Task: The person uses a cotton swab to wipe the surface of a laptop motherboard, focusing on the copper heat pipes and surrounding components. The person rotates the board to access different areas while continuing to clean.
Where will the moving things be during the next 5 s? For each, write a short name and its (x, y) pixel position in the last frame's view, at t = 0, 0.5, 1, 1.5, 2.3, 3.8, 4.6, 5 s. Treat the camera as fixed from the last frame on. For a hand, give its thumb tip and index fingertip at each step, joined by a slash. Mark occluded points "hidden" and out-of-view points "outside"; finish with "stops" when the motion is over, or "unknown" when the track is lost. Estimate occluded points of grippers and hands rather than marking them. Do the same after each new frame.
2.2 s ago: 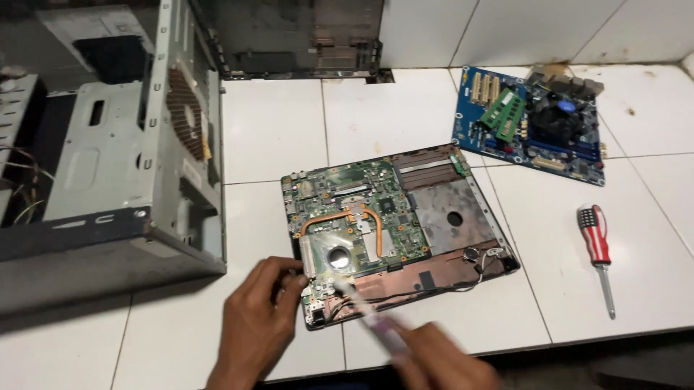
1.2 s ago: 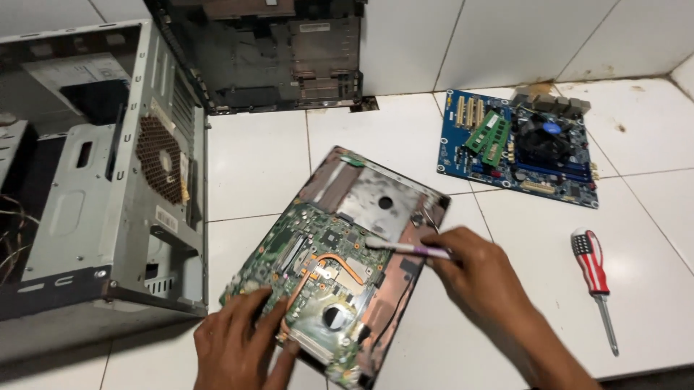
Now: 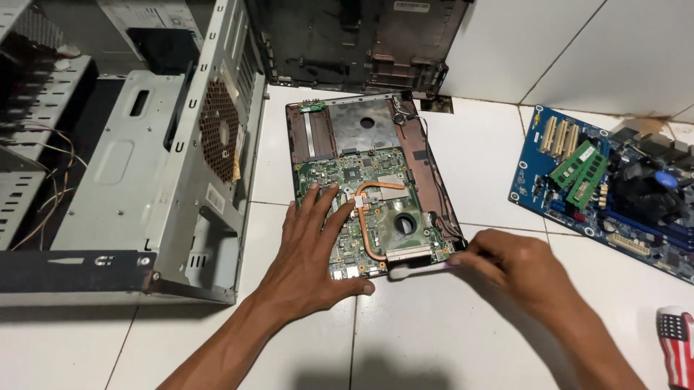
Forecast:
open laptop base with green motherboard: (372, 186) (374, 188) (407, 219) (401, 217) (408, 213) stops
white and purple toothbrush: (442, 265) (457, 256) (493, 321) (483, 347) (386, 320) (346, 308) (371, 328) (378, 327)
left hand: (375, 290)/(353, 202) (371, 289)/(352, 203) (387, 332)/(381, 238) (356, 228)/(334, 179) (357, 227)/(346, 183) (319, 220)/(334, 185) (324, 220)/(333, 185) (325, 219)/(334, 185)
right hand: (460, 264)/(467, 260) (473, 254)/(480, 253) (520, 328)/(509, 325) (495, 356)/(495, 353) (405, 358)/(392, 313) (363, 362)/(347, 316) (405, 344)/(403, 326) (407, 349)/(403, 332)

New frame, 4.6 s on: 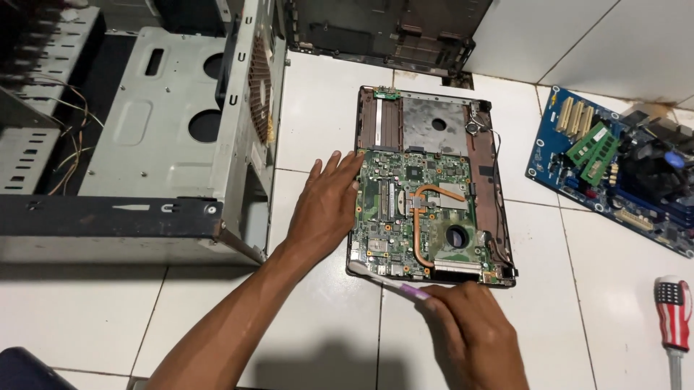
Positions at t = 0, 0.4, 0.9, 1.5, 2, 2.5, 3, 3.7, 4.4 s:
white and purple toothbrush: (401, 288) (409, 288) (423, 296) (467, 302) (498, 304) (506, 301) (489, 297) (493, 303) (454, 307)
left hand: (351, 187)/(360, 153) (352, 186)/(361, 152) (369, 194)/(361, 156) stops
right hand: (435, 302)/(432, 287) (438, 306)/(433, 291) (446, 309)/(440, 297) (488, 312)/(483, 301) (530, 317)/(525, 304) (529, 314)/(522, 300) (523, 316)/(518, 302) (522, 345)/(502, 309) (488, 349)/(469, 305)

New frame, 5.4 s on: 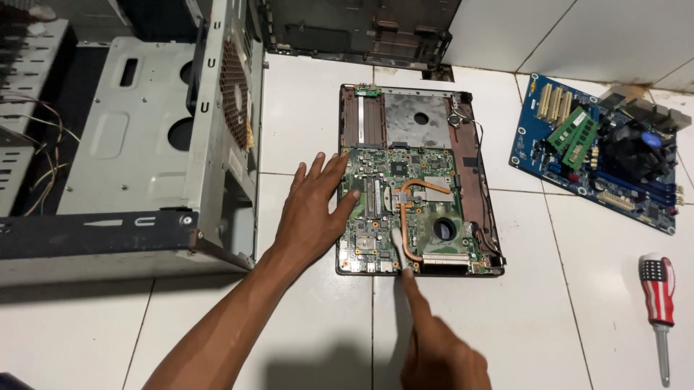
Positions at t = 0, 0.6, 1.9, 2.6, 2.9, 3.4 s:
white and purple toothbrush: (404, 268) (385, 263) (355, 271) (346, 290) (349, 289) (391, 285)
left hand: (355, 195)/(346, 157) (335, 191)/(344, 154) stops
right hand: (425, 334)/(407, 267) (402, 308)/(388, 262) (371, 339)/(355, 280) (361, 342)/(347, 292) (362, 338)/(353, 290) (442, 342)/(398, 289)

